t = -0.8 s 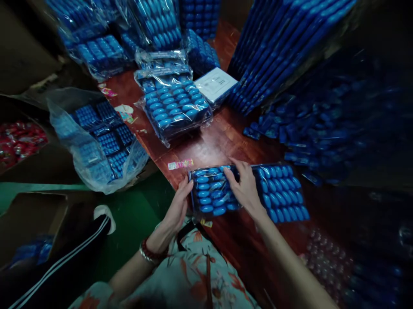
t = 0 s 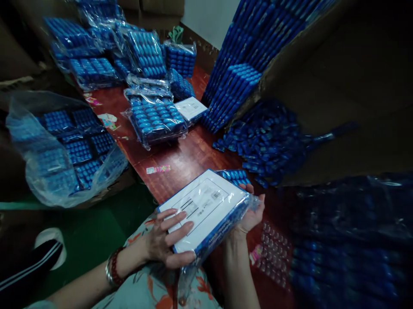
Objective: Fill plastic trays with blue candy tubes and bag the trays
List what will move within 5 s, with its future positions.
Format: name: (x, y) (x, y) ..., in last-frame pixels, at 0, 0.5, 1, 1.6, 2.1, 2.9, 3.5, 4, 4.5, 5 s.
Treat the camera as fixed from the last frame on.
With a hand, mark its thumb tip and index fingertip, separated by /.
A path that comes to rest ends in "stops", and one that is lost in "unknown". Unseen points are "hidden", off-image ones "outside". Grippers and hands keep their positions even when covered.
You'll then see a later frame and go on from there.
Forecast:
tray of blue candy tubes: (203, 213) (192, 210) (188, 205) (189, 203) (189, 199) (189, 189) (198, 189) (195, 187) (194, 191) (181, 189)
clear plastic bag: (206, 219) (191, 215) (187, 210) (188, 204) (189, 201) (189, 190) (200, 191) (196, 191) (195, 195) (183, 200)
left hand: (180, 255)/(185, 259) (177, 248)/(181, 250) (176, 233)/(177, 215) (168, 186)/(170, 183) (163, 200)/(174, 199) (150, 190)/(153, 185) (199, 199)/(208, 182) (193, 195)/(204, 181) (179, 182)/(208, 174) (165, 187)/(169, 184)
right hand: (263, 197)/(240, 178) (222, 196)/(220, 199) (218, 185)/(216, 190) (221, 208)/(218, 194) unknown

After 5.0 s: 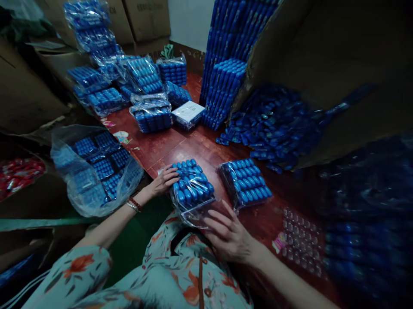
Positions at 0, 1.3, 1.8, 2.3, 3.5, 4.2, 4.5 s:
tray of blue candy tubes: (191, 185) (182, 179) (184, 184) (192, 181) (200, 182) (205, 192) (210, 198)
clear plastic bag: (193, 193) (187, 195) (189, 196) (199, 193) (203, 188) (209, 196) (200, 186)
left hand: (176, 185)/(180, 182) (188, 205)/(194, 197) (146, 179)/(150, 169) (170, 171)/(172, 167) (166, 168)/(166, 172) (193, 165)/(192, 170) (181, 159)/(180, 163)
right hand: (214, 240)/(209, 239) (206, 228)/(200, 219) (197, 202)/(202, 202) (203, 201)/(201, 207) (219, 194)/(216, 197) (225, 203)/(221, 209) (231, 213)/(231, 221)

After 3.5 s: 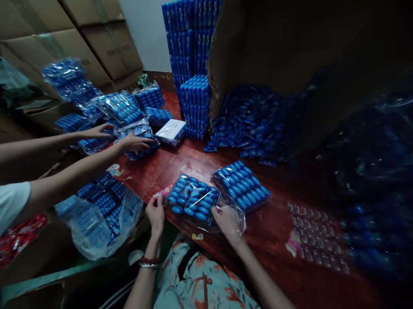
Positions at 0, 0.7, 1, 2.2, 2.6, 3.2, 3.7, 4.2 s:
tray of blue candy tubes: (194, 198) (202, 208) (209, 213) (207, 216) (210, 213) (205, 212) stops
clear plastic bag: (201, 203) (210, 210) (199, 201) (176, 189) (170, 175) stops
blue candy tube: hidden hidden hidden (184, 219) (184, 219) (178, 210) (180, 208) (168, 216)
left hand: (157, 194)/(160, 197) (184, 183)/(185, 188) (171, 180)/(172, 183) (165, 153)/(164, 155) (163, 204)/(166, 207) (189, 221)/(191, 211) (188, 224)/(187, 216) (181, 241)/(179, 229)
right hand: (216, 207)/(214, 211) (223, 215)/(222, 222) (232, 225)/(235, 234) (224, 230)/(227, 241) (224, 232)/(226, 247) (217, 205)/(216, 196) (222, 204)/(219, 193) (223, 207)/(220, 201)

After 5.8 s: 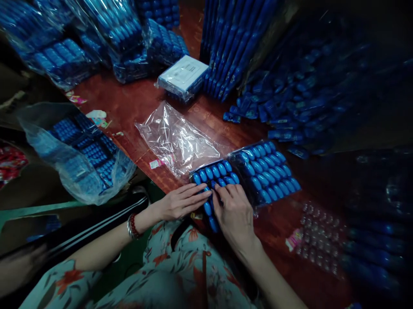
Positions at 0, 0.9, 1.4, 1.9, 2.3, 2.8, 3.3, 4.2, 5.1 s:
tray of blue candy tubes: (218, 193) (216, 192) (217, 191) (220, 196) (221, 195) (223, 199) (223, 197) (221, 195) (225, 198)
left hand: (194, 206)/(206, 202) (195, 206)/(204, 205) (200, 204)/(206, 203) (203, 205)/(215, 192) (211, 190)/(219, 174) (205, 201)/(210, 188) (206, 205)/(214, 194) (204, 206)/(213, 195) (207, 207)/(215, 190)
right hand: (215, 192)/(213, 185) (216, 189)/(216, 182) (219, 187)/(214, 189) (241, 190)/(231, 176) (215, 195)/(219, 175) (221, 194)/(218, 189) (229, 189)/(232, 192) (223, 189)/(224, 186) (244, 186)/(236, 175)

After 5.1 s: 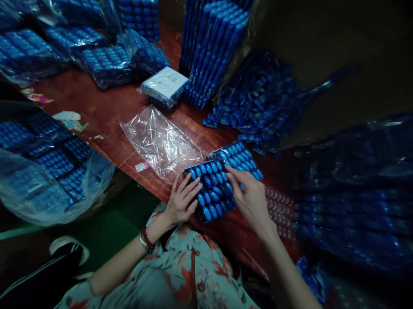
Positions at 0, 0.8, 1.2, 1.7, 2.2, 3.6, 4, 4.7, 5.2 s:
left hand: (197, 200)/(203, 183) (221, 200)/(217, 193) (219, 202)/(220, 196) (217, 201)/(218, 198) (213, 200)/(214, 200) (207, 214)/(215, 202) (207, 214)/(214, 202) (207, 213)/(215, 201) (207, 218)/(214, 202)
right hand: (225, 177)/(219, 170) (237, 200)/(227, 193) (237, 209)/(224, 196) (247, 204)/(237, 196) (246, 206)/(236, 197) (227, 195)/(228, 196) (217, 196)/(213, 191) (219, 197)/(214, 190) (223, 197)/(219, 193)

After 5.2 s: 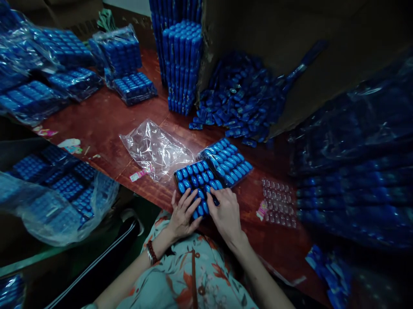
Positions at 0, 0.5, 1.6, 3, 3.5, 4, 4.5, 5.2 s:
left hand: (199, 216)/(201, 199) (202, 210)/(208, 193) (202, 211)/(214, 200) (199, 221)/(202, 208) stops
right hand: (210, 193)/(208, 190) (225, 208)/(215, 195) (216, 192)/(214, 192) (209, 198)/(202, 192) (209, 201)/(203, 197) (205, 198)/(202, 197) (212, 200)/(207, 199) (214, 199)/(209, 198)

